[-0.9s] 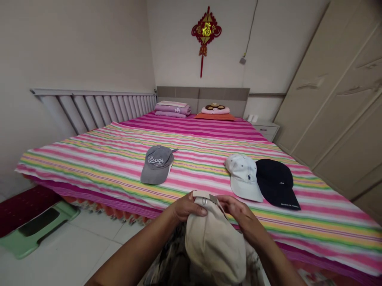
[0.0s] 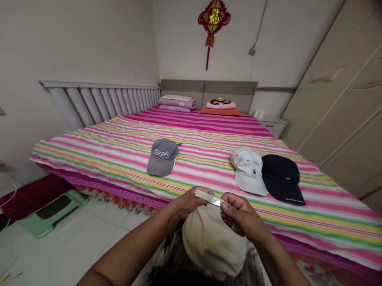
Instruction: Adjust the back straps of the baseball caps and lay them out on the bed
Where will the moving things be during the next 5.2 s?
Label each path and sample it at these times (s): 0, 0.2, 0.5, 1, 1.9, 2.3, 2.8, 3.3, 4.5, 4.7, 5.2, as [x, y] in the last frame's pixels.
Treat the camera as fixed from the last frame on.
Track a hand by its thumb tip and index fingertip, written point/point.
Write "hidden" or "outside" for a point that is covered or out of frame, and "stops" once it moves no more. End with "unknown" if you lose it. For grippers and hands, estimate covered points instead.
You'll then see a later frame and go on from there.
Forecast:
beige baseball cap: [214, 240] [214, 242] [214, 242] [197, 226] [210, 200] [200, 191] [161, 125] [160, 153] stops
white baseball cap: [248, 170] [248, 170] [248, 170] [248, 170] [248, 170] [248, 170] [248, 170] [248, 170] [217, 214] [219, 225] [218, 242]
left hand: [214, 203]/[214, 202] [213, 204]/[212, 205] [211, 203]/[207, 201] [194, 181]/[192, 185] [188, 221]/[203, 226] [173, 207]/[178, 194] [152, 145]/[152, 139] [153, 167]/[150, 166] [209, 189]/[213, 182] [215, 200]/[219, 194] [220, 205]/[220, 200]
right hand: [222, 203]/[224, 210] [220, 204]/[222, 211] [221, 202]/[225, 211] [226, 213]/[223, 215] [227, 176]/[219, 176] [241, 182]/[242, 180] [238, 207]/[241, 204] unknown

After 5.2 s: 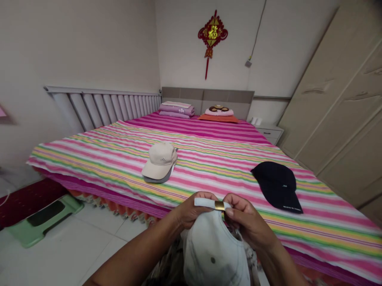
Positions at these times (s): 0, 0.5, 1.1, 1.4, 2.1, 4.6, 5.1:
white baseball cap: [215, 250] [206, 239] [218, 229] [212, 213] [163, 152] [156, 159] [156, 159]
navy baseball cap: [277, 185] [277, 185] [277, 185] [277, 185] [277, 185] [203, 220] [208, 227]
left hand: [216, 211]/[216, 206] [193, 186]/[193, 190] [186, 230]/[197, 230] [184, 236]/[192, 230] [149, 158]/[150, 155] [190, 199]/[193, 194] [198, 203]/[204, 204]
right hand: [225, 209]/[227, 211] [242, 194]/[232, 197] [250, 191]/[245, 196] [246, 184]/[239, 181] [236, 216]/[235, 213] unknown

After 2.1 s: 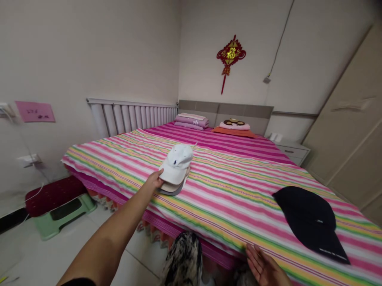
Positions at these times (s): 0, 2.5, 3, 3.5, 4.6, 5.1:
white baseball cap: [177, 163] [172, 171] stops
navy baseball cap: [309, 220] [217, 246] [223, 257] [222, 281] [202, 261] [192, 222]
left hand: [164, 168]/[165, 164] [205, 220]/[208, 214] [216, 227]/[223, 230] [221, 242]/[221, 244] [183, 224]/[189, 228] [175, 221]/[176, 211]

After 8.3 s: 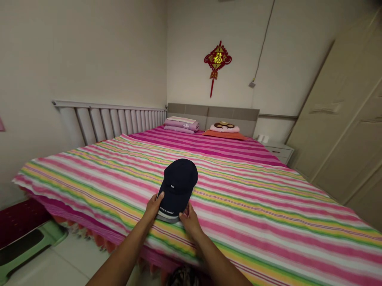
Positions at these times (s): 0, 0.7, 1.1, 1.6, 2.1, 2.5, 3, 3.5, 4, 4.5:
navy baseball cap: [178, 186] [179, 188] [179, 188] [179, 188] [179, 188] [178, 186] [186, 164] outside outside outside
left hand: [164, 192]/[164, 193] outside [233, 284]/outside [240, 262]/outside [170, 217]/[170, 220] [169, 208]/[168, 212] [181, 191]/[177, 181] outside [212, 260]/[235, 279] [207, 279]/[217, 266]
right hand: [179, 213]/[181, 199] outside outside outside outside outside outside outside/[282, 274] outside outside

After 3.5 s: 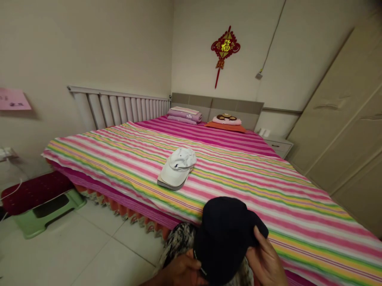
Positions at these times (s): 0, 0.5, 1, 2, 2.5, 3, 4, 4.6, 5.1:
navy baseball cap: [227, 237] [231, 249] [230, 251] [213, 259] [206, 264] [204, 275] [208, 275] [204, 279] [203, 281]
left hand: [201, 264]/[208, 250] [202, 211]/[217, 222] [196, 208]/[203, 205] [199, 209]/[200, 207] [200, 213]/[201, 209] [206, 221]/[208, 219] [211, 226]/[212, 215] [200, 209]/[205, 209] [203, 211]/[206, 208]
right hand: [256, 225]/[249, 216] [257, 233]/[249, 227] [266, 251]/[259, 236] [253, 252]/[247, 248] [249, 248]/[240, 247] [227, 229]/[224, 231] [230, 214]/[218, 222] [226, 220]/[227, 234] [217, 218]/[223, 231]

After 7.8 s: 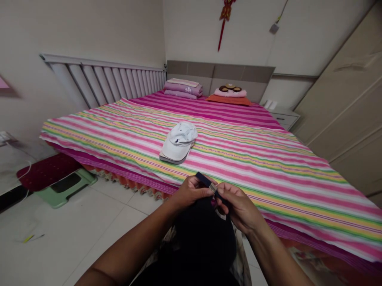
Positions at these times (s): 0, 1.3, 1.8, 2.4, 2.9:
navy baseball cap: [205, 236] [201, 229] [202, 230] [207, 225] [206, 231]
left hand: [213, 192]/[215, 184] [203, 184]/[203, 183] [207, 188]/[207, 184] [196, 164]/[212, 182] [212, 195]/[209, 195]

